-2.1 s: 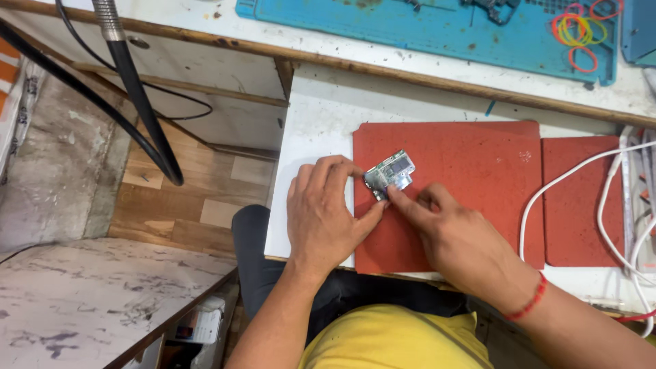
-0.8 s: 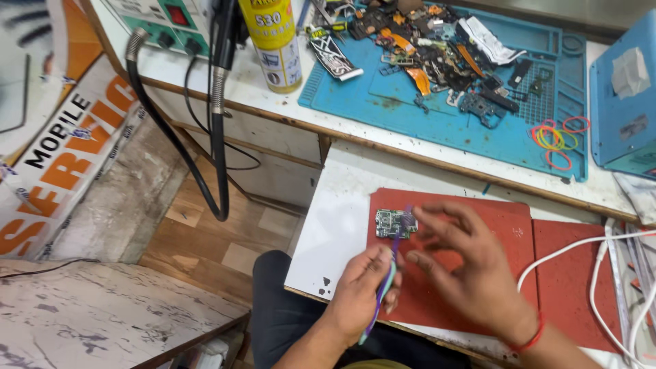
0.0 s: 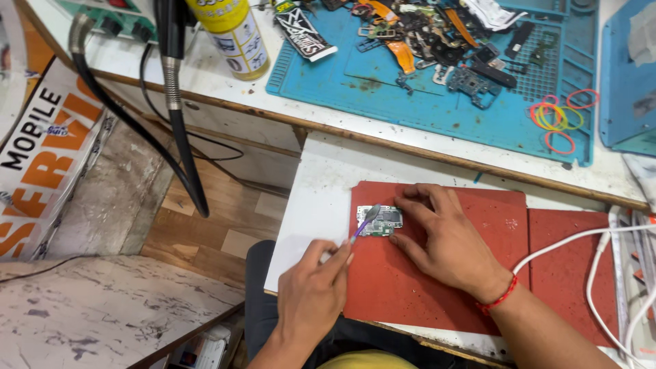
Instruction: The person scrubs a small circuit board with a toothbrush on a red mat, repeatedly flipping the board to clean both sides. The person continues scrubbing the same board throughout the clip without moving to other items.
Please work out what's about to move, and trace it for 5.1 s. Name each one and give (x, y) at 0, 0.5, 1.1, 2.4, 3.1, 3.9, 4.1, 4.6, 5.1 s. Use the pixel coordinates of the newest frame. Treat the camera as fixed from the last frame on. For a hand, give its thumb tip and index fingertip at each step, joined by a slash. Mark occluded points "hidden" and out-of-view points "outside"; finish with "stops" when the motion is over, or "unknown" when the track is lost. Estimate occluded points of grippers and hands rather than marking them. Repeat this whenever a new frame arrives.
purple and teal toothbrush: (350, 242) (350, 246) (344, 234) (330, 242) (336, 236) (355, 250) (338, 241) (350, 256) (355, 256)
left hand: (351, 260)/(352, 244) (340, 264)/(346, 247) (340, 262)/(353, 242) (329, 271)/(338, 251) (332, 268)/(342, 247) (342, 271)/(355, 249) (328, 272)/(341, 251) (336, 280)/(347, 256) (333, 280)/(347, 253)

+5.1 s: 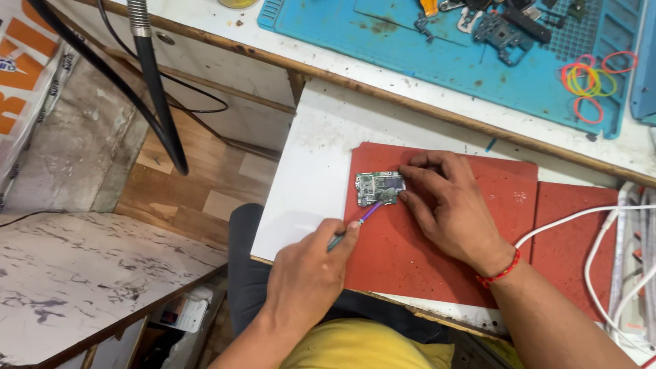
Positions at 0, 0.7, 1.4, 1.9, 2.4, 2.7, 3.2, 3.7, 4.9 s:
purple and teal toothbrush: (359, 222) (359, 222) (363, 225) (354, 215) (345, 220) (341, 217) (356, 209) (368, 218) (364, 223)
left hand: (333, 246)/(351, 219) (333, 244)/(351, 221) (337, 247)/(356, 222) (335, 242)/(351, 218) (329, 249)/(340, 224) (333, 248)/(341, 221) (351, 237)/(362, 218) (354, 249)/(366, 223) (346, 248)/(356, 226)
right hand: (406, 198)/(403, 170) (406, 197)/(404, 170) (408, 197)/(403, 171) (399, 211)/(401, 169) (396, 211)/(400, 172) (396, 208)/(403, 170) (411, 196)/(409, 171) (411, 196)/(410, 170) (411, 201)/(409, 171)

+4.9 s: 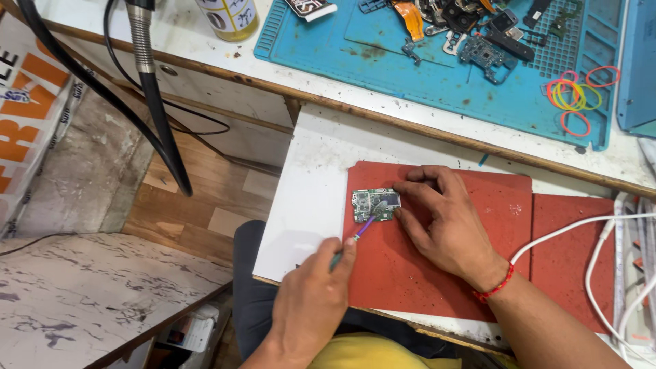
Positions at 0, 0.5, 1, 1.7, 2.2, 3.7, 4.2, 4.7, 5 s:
purple and teal toothbrush: (356, 237) (336, 228) (344, 234) (355, 239) (363, 225) (346, 241) (343, 238) (336, 232) (335, 226)
left hand: (340, 263)/(348, 240) (329, 268)/(339, 240) (329, 270)/(341, 241) (338, 266)/(349, 239) (353, 270)/(350, 236) (327, 272)/(337, 241) (329, 266)/(337, 240) (324, 264)/(332, 235) (331, 264)/(342, 237)

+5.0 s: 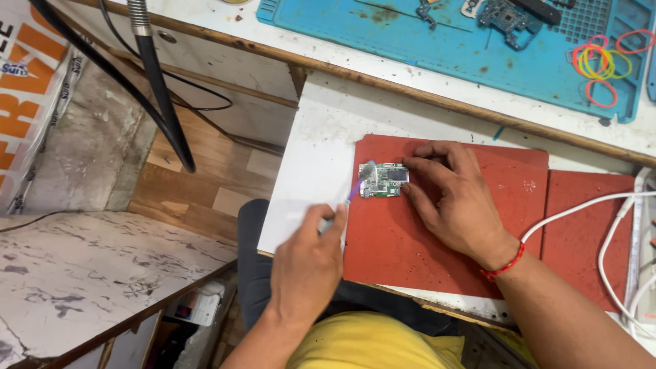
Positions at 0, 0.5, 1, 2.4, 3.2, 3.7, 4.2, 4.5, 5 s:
purple and teal toothbrush: (345, 203) (362, 209) (356, 219) (367, 221) (412, 182) (411, 188) (397, 194) (415, 174) (413, 186)
left hand: (339, 241)/(352, 214) (349, 241)/(359, 215) (329, 245)/(347, 219) (356, 238)/(365, 231) (389, 208)/(370, 177) (388, 210)/(373, 178) (386, 217)/(367, 160) (387, 214)/(365, 157) (387, 212)/(372, 160)
right hand: (407, 190)/(405, 161) (408, 189)/(407, 161) (409, 189)/(409, 162) (391, 237)/(381, 209) (442, 236)/(414, 190) (439, 228)/(417, 184) (440, 225)/(413, 189) (437, 230)/(407, 190) (439, 232)/(412, 188)

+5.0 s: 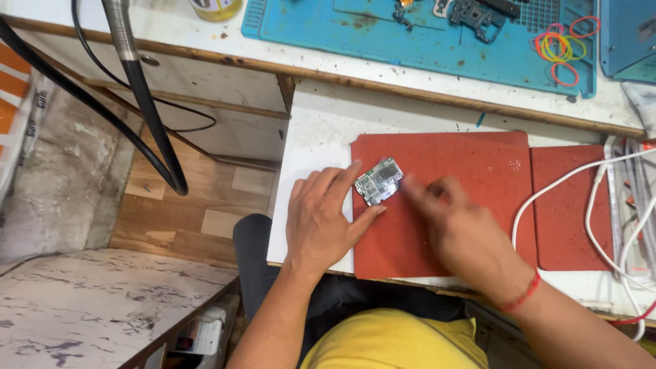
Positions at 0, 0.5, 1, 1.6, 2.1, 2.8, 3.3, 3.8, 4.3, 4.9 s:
purple and teal toothbrush: (402, 180) (395, 180) (399, 164) (401, 175) (384, 182) (407, 174) (403, 172) (399, 181) (383, 189) (397, 184)
left hand: (381, 209)/(360, 161) (382, 209)/(360, 164) (382, 208)/(360, 163) (384, 210)/(359, 165) (386, 211)/(362, 161) (379, 207)/(362, 176) (380, 205)/(360, 178) (379, 203)/(359, 176) (381, 205)/(362, 173) (386, 207)/(366, 167)
right hand: (433, 220)/(401, 183) (445, 210)/(410, 168) (439, 205)/(406, 169) (437, 213)/(405, 178) (434, 226)/(396, 187) (436, 212)/(411, 175) (431, 213)/(404, 180) (435, 214)/(406, 175) (428, 214)/(398, 181) (432, 218)/(404, 189)

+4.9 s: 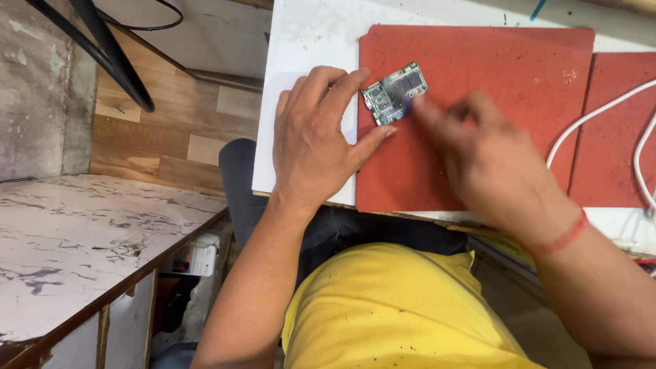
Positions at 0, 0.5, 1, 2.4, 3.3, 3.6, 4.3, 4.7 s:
purple and teal toothbrush: (407, 104) (397, 80) (404, 85) (406, 85) (409, 93) (415, 89) (393, 113) (406, 83)
left hand: (391, 133)/(369, 75) (392, 127)/(360, 71) (383, 126)/(356, 92) (383, 125)/(355, 97) stops
right hand: (446, 147)/(415, 109) (441, 131)/(411, 88) (444, 125)/(418, 83) (446, 132)/(414, 91) (449, 140)/(411, 97) (447, 141)/(418, 94) (442, 148)/(407, 102) (441, 140)/(407, 95)

